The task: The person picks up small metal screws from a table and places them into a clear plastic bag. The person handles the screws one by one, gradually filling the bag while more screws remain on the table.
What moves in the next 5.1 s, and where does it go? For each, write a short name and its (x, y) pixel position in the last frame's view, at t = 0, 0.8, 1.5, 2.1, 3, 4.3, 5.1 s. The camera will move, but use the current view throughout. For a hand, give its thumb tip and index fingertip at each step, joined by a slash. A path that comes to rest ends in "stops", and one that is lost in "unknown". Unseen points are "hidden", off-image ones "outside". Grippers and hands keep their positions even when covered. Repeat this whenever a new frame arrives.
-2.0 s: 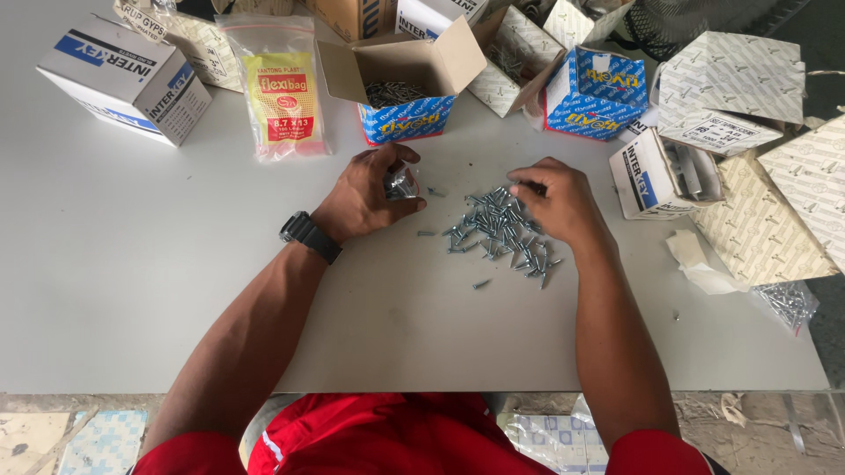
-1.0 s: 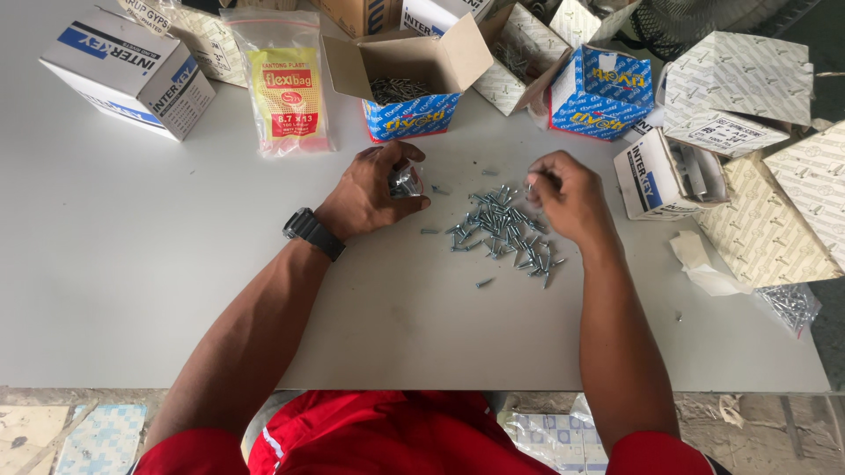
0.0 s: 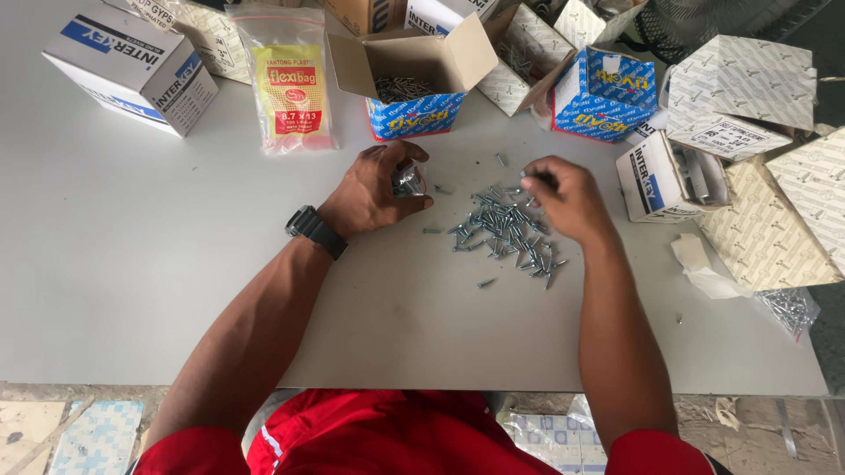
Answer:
handful of metal screws: (541, 181) (547, 181) (542, 200) (549, 198) (541, 181) (534, 185) (509, 190)
right hand: (527, 185)/(524, 175) (531, 181)/(529, 182) (524, 211)/(521, 203) (544, 184)/(536, 181) (524, 153)/(525, 150) (525, 169)/(523, 167) (496, 198)/(495, 187)

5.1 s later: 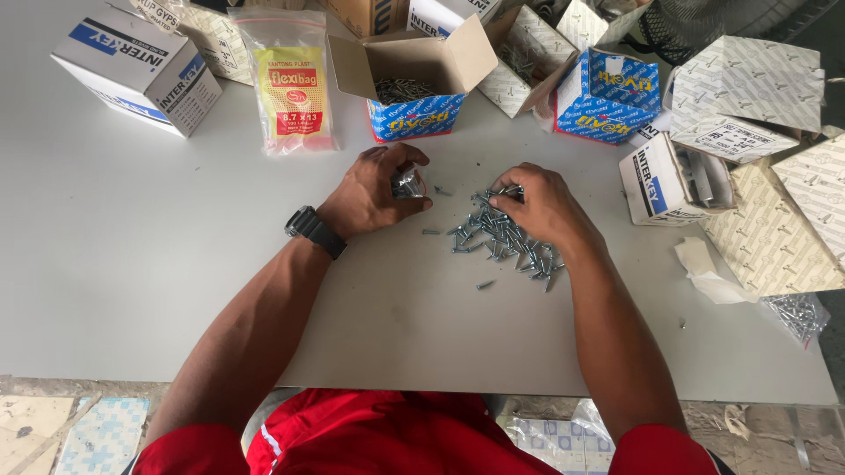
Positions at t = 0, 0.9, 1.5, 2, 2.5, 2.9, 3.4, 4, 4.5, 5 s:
handful of metal screws: (510, 191) (537, 186) (524, 189) (514, 193) (535, 188) (518, 192) (509, 189) (504, 193) (521, 177) (532, 187)
right hand: (497, 200)/(496, 189) (530, 172)/(525, 162) (495, 192)/(489, 187) (498, 200)/(500, 194) (549, 159)/(527, 172) (491, 204)/(491, 194) (475, 191)/(482, 183) (483, 199)/(482, 194) (493, 181)/(493, 166) (526, 171)/(517, 165)

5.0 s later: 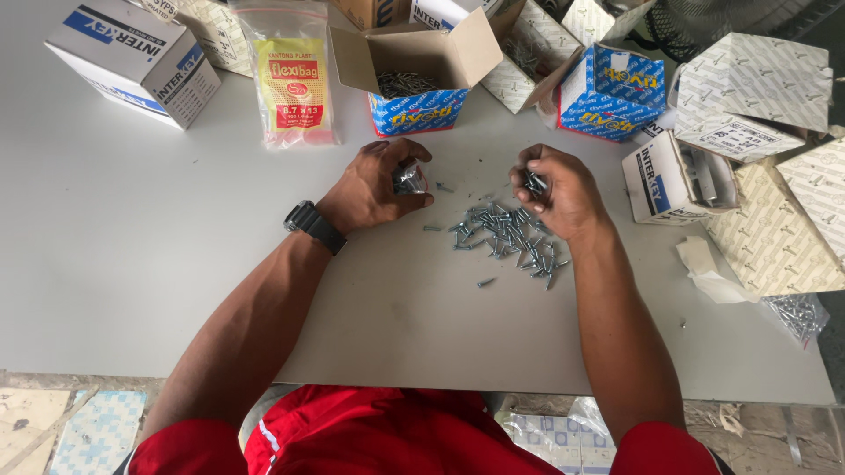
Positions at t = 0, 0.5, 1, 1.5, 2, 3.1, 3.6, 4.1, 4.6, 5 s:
handful of metal screws: (535, 183) (509, 188) (438, 172) (429, 172) (419, 174) hidden hidden hidden hidden hidden
left hand: (427, 200)/(426, 161) (427, 204)/(426, 163) (430, 205)/(420, 154) (426, 202)/(419, 155) (423, 201)/(417, 159) (421, 197)/(413, 156) (428, 207)/(419, 162) (408, 207)/(415, 169) (406, 204)/(412, 173) (411, 200)/(407, 171)
right hand: (529, 167)/(520, 161) (486, 194)/(490, 191) (436, 177)/(419, 149) (447, 180)/(425, 145) (443, 170)/(426, 140) (423, 171)/(428, 146) (441, 190)/(440, 185) (424, 202)/(433, 206) (448, 180)/(451, 169) (430, 177)/(428, 178)

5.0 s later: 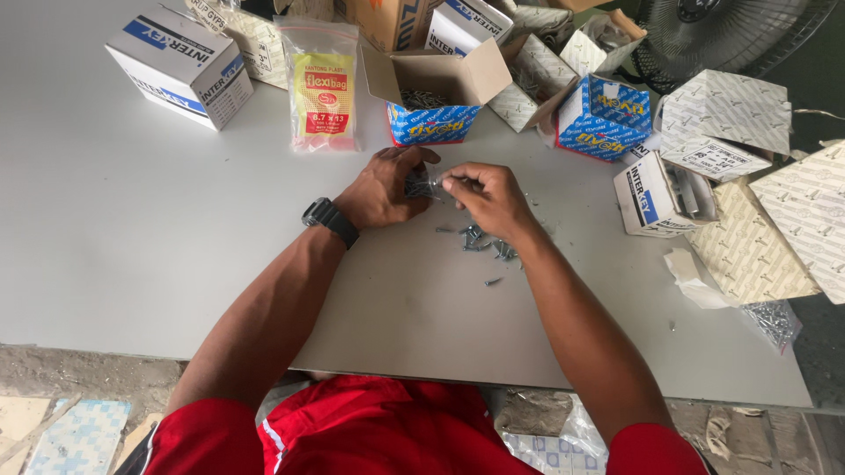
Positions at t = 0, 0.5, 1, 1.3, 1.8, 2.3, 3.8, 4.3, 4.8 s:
small clear zip bag: (424, 185) (427, 165) (422, 154) (438, 129) (441, 158) (453, 159) stops
left hand: (428, 201)/(426, 174) (435, 205)/(426, 163) (430, 189)/(425, 169) (412, 120)/(405, 134) (416, 143)/(412, 142) (436, 138)/(436, 139) (439, 132)/(442, 133) stops
right hand: (447, 180)/(444, 182) (439, 142)/(440, 141) (428, 123)/(435, 123) (445, 117)/(448, 116) (451, 175)/(457, 173) (542, 194)/(540, 186) (526, 209)/(525, 198) (529, 204)/(526, 192) (546, 206)/(542, 200)

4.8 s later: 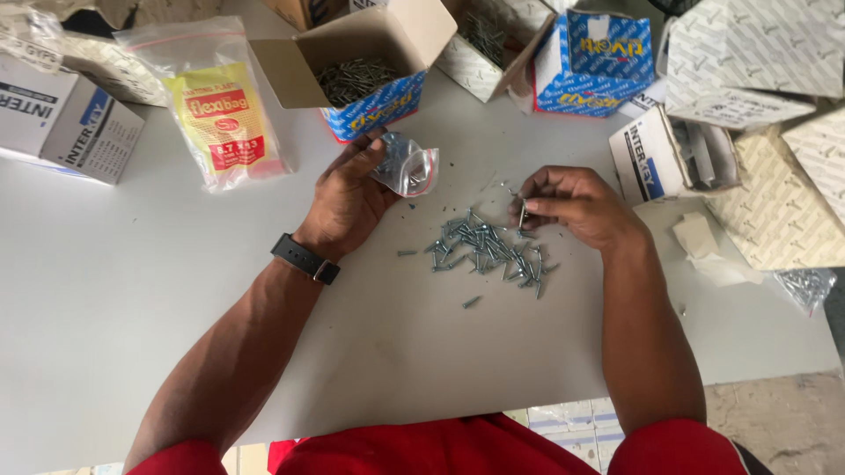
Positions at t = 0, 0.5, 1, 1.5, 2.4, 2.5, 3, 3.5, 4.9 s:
small clear zip bag: (407, 165) (406, 166) (405, 165) (406, 166) (408, 165) (410, 165) (408, 163) (406, 162) (398, 145)
handful of metal screws: (526, 211) (547, 200) (529, 221) (547, 211) (534, 206) (527, 215) (451, 159) (444, 163) (412, 143)
left hand: (378, 143)/(386, 133) (377, 147)/(383, 134) (379, 142)/(385, 132) (376, 146)/(383, 135) (379, 145)/(386, 134) (379, 146)/(386, 136) (387, 145)/(388, 131) (393, 152)/(385, 132) (399, 163)/(391, 129)
right hand: (525, 208)/(519, 198) (529, 222)/(520, 205) (512, 234)/(516, 224) (527, 229)/(524, 213) (520, 218)/(515, 211) (527, 204)/(516, 197) (465, 175)/(436, 130) (461, 173)/(426, 125) (420, 147)/(407, 112)

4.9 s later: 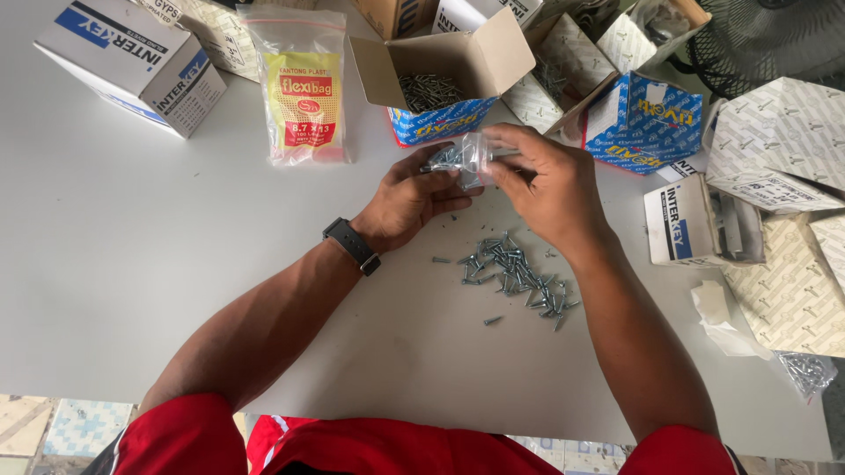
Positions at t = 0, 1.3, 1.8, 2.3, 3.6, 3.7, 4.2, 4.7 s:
small clear zip bag: (465, 158) (472, 169) (459, 182) (459, 198) stops
handful of metal screws: hidden hidden hidden hidden (494, 248) (498, 249) (512, 237) (526, 202)
left hand: (462, 175)/(454, 144) (476, 210)/(457, 120) (442, 193)/(445, 156) (477, 227)/(467, 169) (475, 221)/(473, 173) stops
right hand: (489, 163)/(486, 130) (506, 141)/(501, 136) (489, 194)/(478, 159) (478, 215)/(472, 157) (508, 259)/(498, 223) (492, 269)/(491, 235) (503, 246)/(497, 237) (522, 190)/(508, 186)

